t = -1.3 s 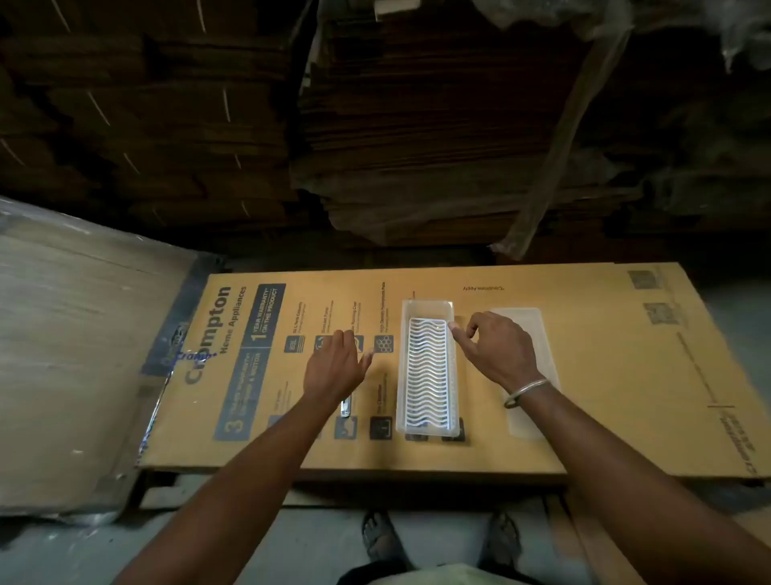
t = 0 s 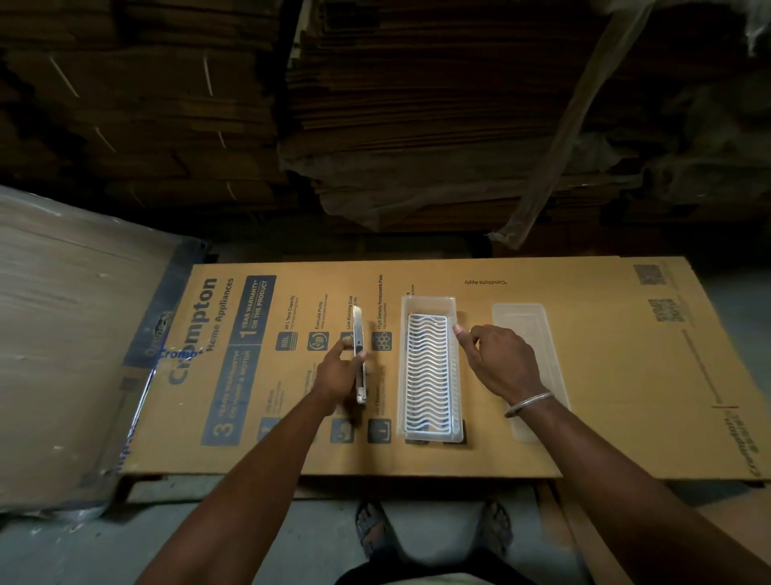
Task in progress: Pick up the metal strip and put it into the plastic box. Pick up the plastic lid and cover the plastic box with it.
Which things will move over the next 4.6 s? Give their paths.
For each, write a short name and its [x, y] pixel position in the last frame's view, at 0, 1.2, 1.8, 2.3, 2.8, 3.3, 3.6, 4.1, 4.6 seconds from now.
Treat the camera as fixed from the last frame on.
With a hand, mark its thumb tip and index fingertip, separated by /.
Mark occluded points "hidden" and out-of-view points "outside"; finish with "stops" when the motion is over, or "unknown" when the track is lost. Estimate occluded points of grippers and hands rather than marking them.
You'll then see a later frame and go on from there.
metal strip (slim utility knife): [359, 355] [420, 350] [431, 369] stops
translucent plastic lid: [532, 368] [532, 368] [532, 368] [527, 370] [512, 358] [433, 366] stops
left hand: [365, 353]/[362, 352] [419, 349]/[425, 340] [427, 377]/[418, 355] [415, 354]/[419, 342] [396, 368]/[392, 374] [388, 393]/[397, 406] [394, 414]/[399, 418] [407, 442]/[398, 418] [414, 443]/[404, 416]
right hand: [460, 327]/[474, 354] [490, 329]/[499, 355] [524, 356]/[538, 390] [503, 382]/[541, 360] [478, 363]/[521, 328] [400, 374]/[443, 329] [397, 375]/[439, 332] [433, 363]/[442, 335] [462, 328]/[446, 298]

